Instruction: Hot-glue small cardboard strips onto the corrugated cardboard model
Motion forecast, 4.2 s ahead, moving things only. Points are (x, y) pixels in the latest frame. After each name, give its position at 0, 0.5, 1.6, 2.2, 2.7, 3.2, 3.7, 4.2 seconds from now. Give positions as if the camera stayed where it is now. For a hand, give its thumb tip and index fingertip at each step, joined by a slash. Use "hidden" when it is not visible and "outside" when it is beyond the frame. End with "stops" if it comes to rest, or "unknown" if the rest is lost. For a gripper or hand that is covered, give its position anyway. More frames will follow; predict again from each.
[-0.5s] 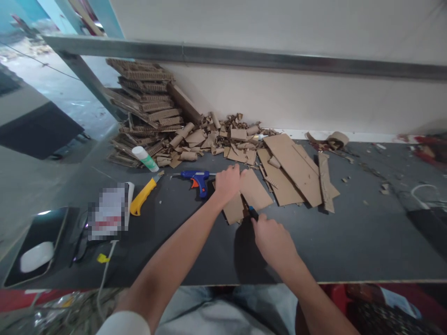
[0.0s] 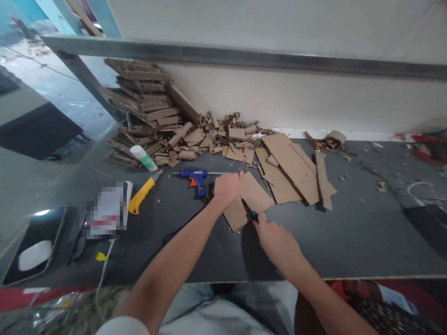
black and blue utility knife: (254, 216) (267, 236) (255, 220) (278, 232) (271, 210) (276, 217) stops
rectangular cardboard piece: (235, 212) (236, 211) (233, 209) (233, 210) (226, 211) (225, 223) (226, 228) (224, 234)
smaller cardboard piece: (255, 193) (255, 196) (252, 192) (253, 191) (249, 186) stops
left hand: (242, 173)/(235, 182) (242, 174)/(233, 181) (239, 171)/(233, 179) (240, 172)/(232, 180) (237, 165)/(230, 168) (239, 176)/(233, 181) (239, 183)/(233, 187) (238, 186)/(235, 193)
right hand: (256, 224)/(260, 226) (272, 246)/(277, 250) (264, 228)/(264, 234) (277, 241)/(281, 247) (269, 216)/(273, 209) (240, 219)/(235, 224) (243, 223)/(238, 227) (252, 212)/(250, 216)

